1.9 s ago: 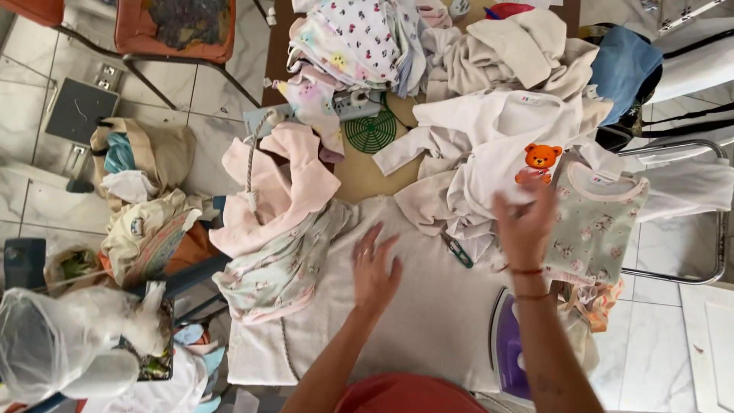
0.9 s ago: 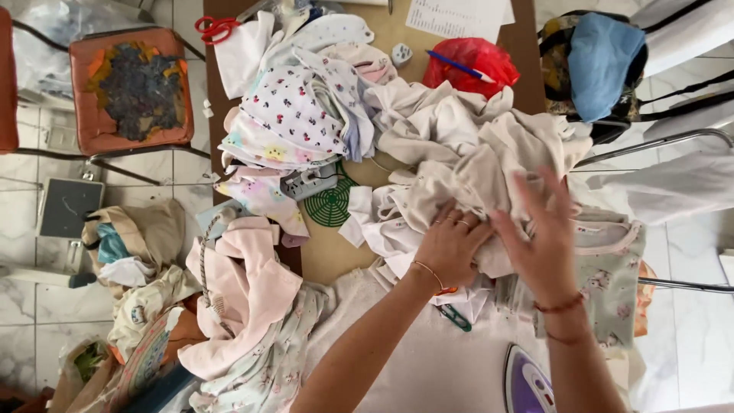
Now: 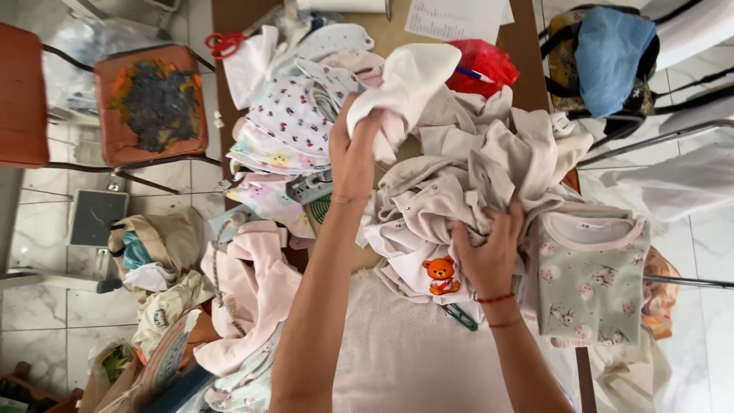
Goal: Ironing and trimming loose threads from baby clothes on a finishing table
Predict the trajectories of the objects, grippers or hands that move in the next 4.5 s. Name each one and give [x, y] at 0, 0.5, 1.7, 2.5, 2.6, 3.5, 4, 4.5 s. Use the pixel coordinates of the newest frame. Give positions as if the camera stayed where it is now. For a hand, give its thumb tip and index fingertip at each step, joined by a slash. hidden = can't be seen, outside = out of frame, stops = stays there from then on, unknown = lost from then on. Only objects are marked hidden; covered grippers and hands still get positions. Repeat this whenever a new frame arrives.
pale pink baby pants: [401, 89] [442, 340] outside outside outside outside outside [397, 372]
beige snap-button baby garment: [476, 189] [461, 185] stops
left hand: [374, 112]/[368, 94] [371, 344]/[372, 371] outside outside outside outside [357, 407]/[340, 365] [361, 363]/[355, 344]
right hand: [456, 224]/[484, 213] [491, 337]/[515, 324] outside outside outside outside [442, 380]/[440, 369] [369, 346]/[366, 335]

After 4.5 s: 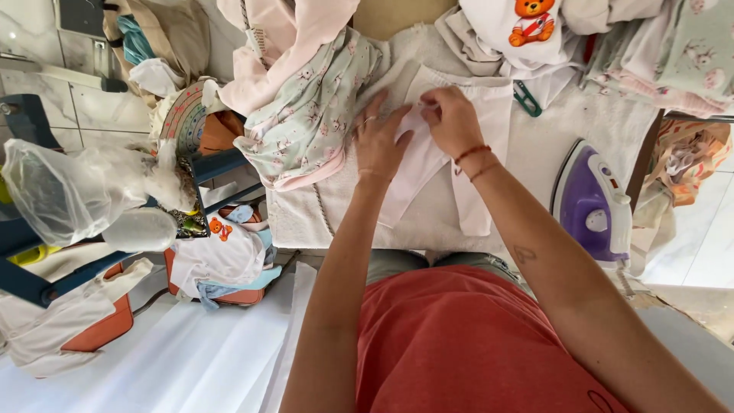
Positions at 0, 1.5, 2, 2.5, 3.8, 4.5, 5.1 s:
pale pink baby pants: [450, 143] [456, 137] [456, 137] [456, 140] [468, 141] [468, 132] [469, 119]
green thread snips: [525, 98] [525, 98] [525, 98] [525, 98] [525, 98] [525, 98] [540, 86]
left hand: [409, 133]/[407, 108] [416, 137]/[411, 132] [396, 235]/[403, 231] [478, 220]/[474, 213] [504, 183]/[514, 176] [501, 176]/[502, 148] [496, 157]/[495, 125]
right hand: [424, 110]/[423, 97] [699, 256]/[698, 250] [618, 248]/[636, 252] [506, 233]/[520, 217] [533, 180]/[512, 197] [525, 179]/[531, 172] [550, 95]/[545, 97]

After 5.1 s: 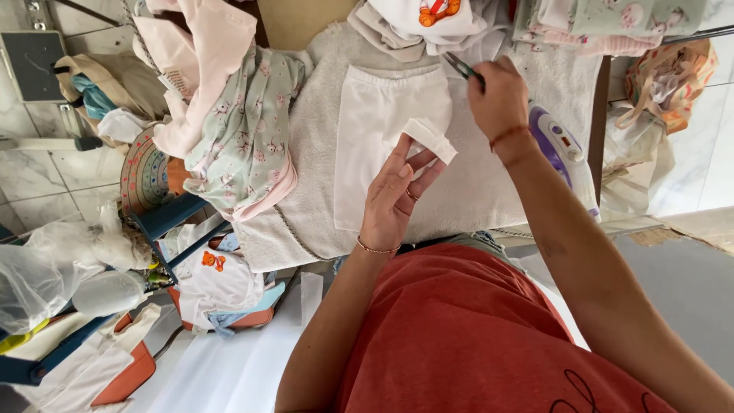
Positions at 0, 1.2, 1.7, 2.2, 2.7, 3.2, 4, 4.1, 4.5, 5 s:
pale pink baby pants: [390, 126] [404, 133] [403, 135] [400, 134] [402, 135] [402, 134] [400, 139] [394, 142] [384, 145] [387, 147]
green thread snips: [466, 70] [494, 160] [487, 178] [505, 179] [498, 171] [497, 169] [514, 147] [509, 147] [513, 150] [466, 199]
left hand: [406, 169]/[408, 132] [444, 180]/[443, 133] [440, 181]/[440, 139] [413, 169]/[423, 133] [422, 170]/[429, 131] [426, 172]/[432, 133] [442, 171]/[442, 152] [445, 174]/[439, 157] [453, 188]/[450, 173] [347, 225]/[344, 220]
right hand: [476, 78]/[473, 79] [493, 169]/[498, 168] [466, 168]/[469, 152] [493, 181]/[495, 179] [484, 170]/[495, 181] [484, 167]/[495, 180] [473, 152]/[493, 169] [466, 165]/[495, 171] [465, 183]/[499, 177] [451, 197]/[460, 210]

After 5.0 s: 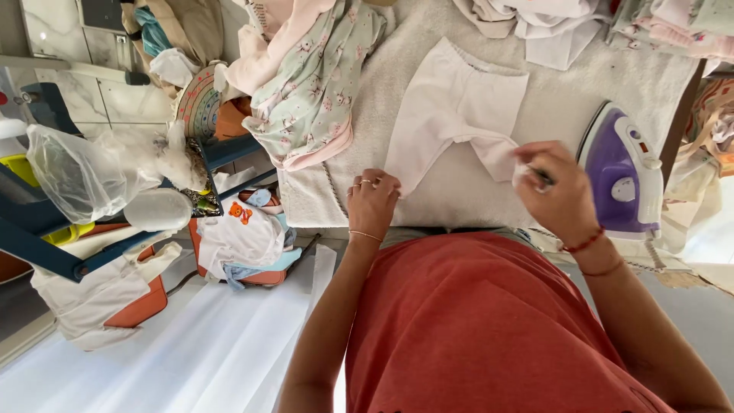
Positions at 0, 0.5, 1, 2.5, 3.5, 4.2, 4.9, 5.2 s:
pale pink baby pants: [459, 115] [475, 113] [480, 129] [462, 141] [461, 135] stops
green thread snips: [539, 177] [500, 163] [524, 149] [480, 186] [412, 76] stops
red-handled scissors: hidden hidden hidden hidden outside outside outside [448, 149]
left hand: [396, 192]/[395, 186] [444, 165]/[445, 167] [454, 160]/[458, 178] [447, 198]/[444, 195] outside outside outside [433, 166]/[447, 166]
right hand: [520, 174]/[529, 187] [462, 164]/[497, 183] [494, 171]/[522, 177] [443, 217]/[483, 214] [378, 43]/[393, 20] outside outside [475, 185]/[451, 140]

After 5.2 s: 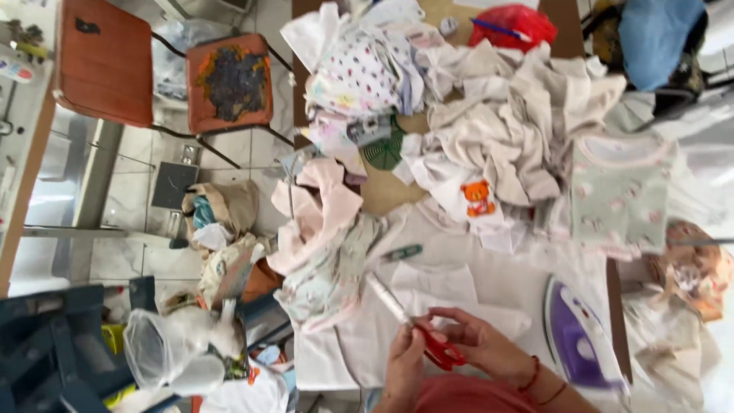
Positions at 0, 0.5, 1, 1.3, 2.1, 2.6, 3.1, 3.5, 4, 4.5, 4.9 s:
pale pink baby pants: [450, 296] [450, 296] [446, 305] [452, 372] [407, 379] [405, 373] [408, 364] [411, 355] [402, 348] stops
red-handled scissors: [417, 327] [503, 391] [512, 405] outside [610, 345] [637, 370] [660, 408] outside outside outside outside
purple and white iron: [580, 338] [580, 338] [580, 338] [580, 338] [581, 336] [563, 293] [594, 327] [597, 337] stops
left hand: [418, 329]/[428, 329] [428, 338]/[427, 335] [437, 357]/[428, 349] outside [391, 407]/[380, 403] [375, 390]/[375, 395] [408, 395]/[410, 388] [434, 396]/[422, 364] [441, 387]/[417, 354] [444, 379]/[418, 347] [442, 379]/[417, 347]
right hand: [445, 347]/[427, 312] outside/[493, 386] [495, 412]/[506, 386] outside/[483, 380] [595, 351]/[621, 336] [585, 335]/[604, 337] [606, 368]/[641, 383] outside/[672, 409] outside/[502, 402] outside/[490, 384] outside/[486, 382]

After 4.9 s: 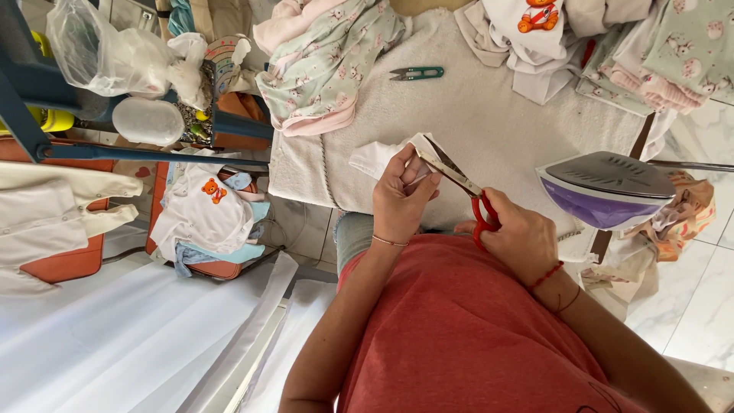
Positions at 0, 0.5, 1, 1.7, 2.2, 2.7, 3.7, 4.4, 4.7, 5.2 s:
pale pink baby pants: [392, 157] [390, 156] [388, 155] [395, 155] [414, 168] [414, 167] [410, 150] [405, 155] stops
red-handled scissors: [470, 190] [472, 195] [468, 187] [494, 195] [498, 134] [466, 140] [486, 195] [481, 188] [482, 186] [487, 193]
left hand: [436, 176]/[415, 144] [431, 170]/[415, 148] [436, 175]/[413, 144] [423, 176]/[411, 155] [426, 193]/[436, 186] [437, 188]/[448, 193] [369, 163]/[410, 136] [369, 165]/[424, 150] [375, 163]/[430, 150] [414, 170]/[425, 154]
right hand: [456, 224]/[481, 193] [463, 225]/[482, 197] [457, 218]/[478, 187] [474, 223]/[492, 209] [448, 175]/[474, 161] [455, 161]/[465, 151] [475, 231]/[495, 200] [474, 220]/[496, 195] [471, 221]/[495, 192] [481, 222]/[502, 200]

